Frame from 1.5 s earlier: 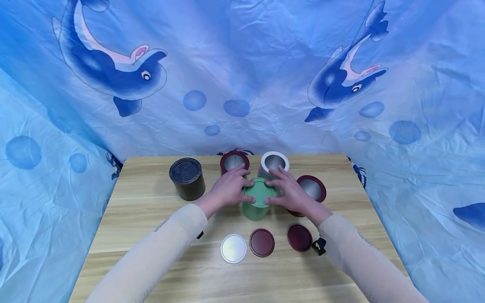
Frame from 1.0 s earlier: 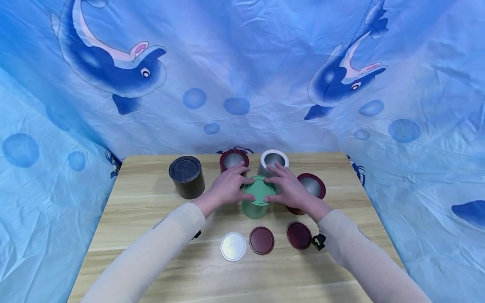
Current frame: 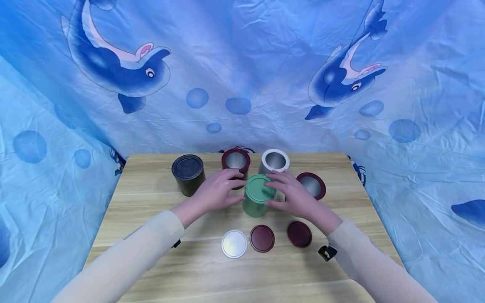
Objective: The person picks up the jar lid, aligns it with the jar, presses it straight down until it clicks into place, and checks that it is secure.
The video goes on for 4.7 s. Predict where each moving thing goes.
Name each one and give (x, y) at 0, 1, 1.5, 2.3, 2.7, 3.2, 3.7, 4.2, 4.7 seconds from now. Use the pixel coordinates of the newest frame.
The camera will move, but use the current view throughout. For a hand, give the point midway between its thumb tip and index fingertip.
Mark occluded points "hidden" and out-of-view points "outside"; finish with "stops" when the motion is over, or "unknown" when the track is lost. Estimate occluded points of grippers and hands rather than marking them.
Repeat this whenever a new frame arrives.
white round jar lid: (234, 244) (234, 244) (234, 244) (234, 244) (233, 244) (234, 244) (231, 244) (224, 246) (223, 247)
left hand: (241, 192) (224, 225) (222, 239) (225, 243) (225, 245) (227, 246) (223, 246) (217, 248) (214, 249)
right hand: (262, 196) (247, 226) (240, 242) (239, 248) (238, 249) (238, 249) (236, 248) (229, 249) (226, 251)

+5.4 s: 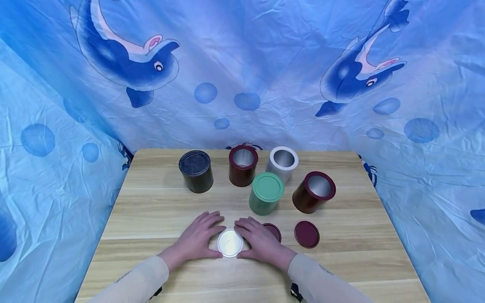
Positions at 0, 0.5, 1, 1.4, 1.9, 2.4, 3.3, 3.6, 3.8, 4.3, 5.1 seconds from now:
white round jar lid: (230, 243) (230, 243) (230, 242) (230, 242) (226, 240) (222, 232) (261, 187) (272, 178) (276, 172) (282, 163) (285, 159)
left hand: (219, 246) (218, 246) (218, 246) (218, 246) (213, 245) (209, 236) (247, 188) (258, 178) (263, 173) (270, 163) (273, 159)
right hand: (230, 245) (229, 245) (228, 245) (228, 244) (224, 242) (223, 234) (261, 190) (271, 180) (276, 175) (282, 165) (285, 160)

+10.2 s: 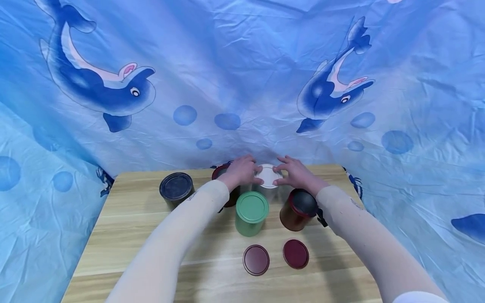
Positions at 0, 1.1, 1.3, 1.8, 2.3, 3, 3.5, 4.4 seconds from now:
left hand: (259, 177) (259, 176) (257, 174) (246, 182) (232, 201) (222, 238) (228, 252) (234, 256)
right hand: (270, 177) (272, 177) (273, 176) (269, 187) (268, 208) (267, 248) (265, 258) (262, 260)

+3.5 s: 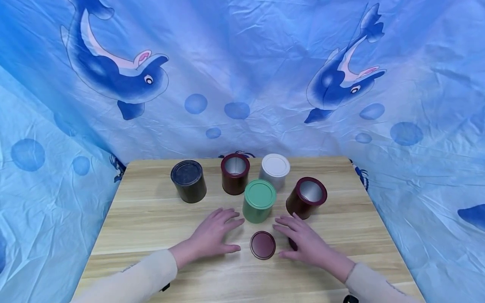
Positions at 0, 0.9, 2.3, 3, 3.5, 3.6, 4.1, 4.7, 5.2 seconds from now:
dark red round jar lid: (263, 245) (263, 245) (260, 247) (259, 248) (257, 247) (257, 247) (255, 246) (252, 236) (247, 207)
left hand: (237, 237) (243, 241) (247, 247) (247, 250) (246, 249) (246, 249) (243, 248) (237, 237) (232, 208)
right hand: (273, 244) (269, 246) (265, 250) (263, 251) (261, 250) (262, 250) (261, 249) (257, 238) (253, 209)

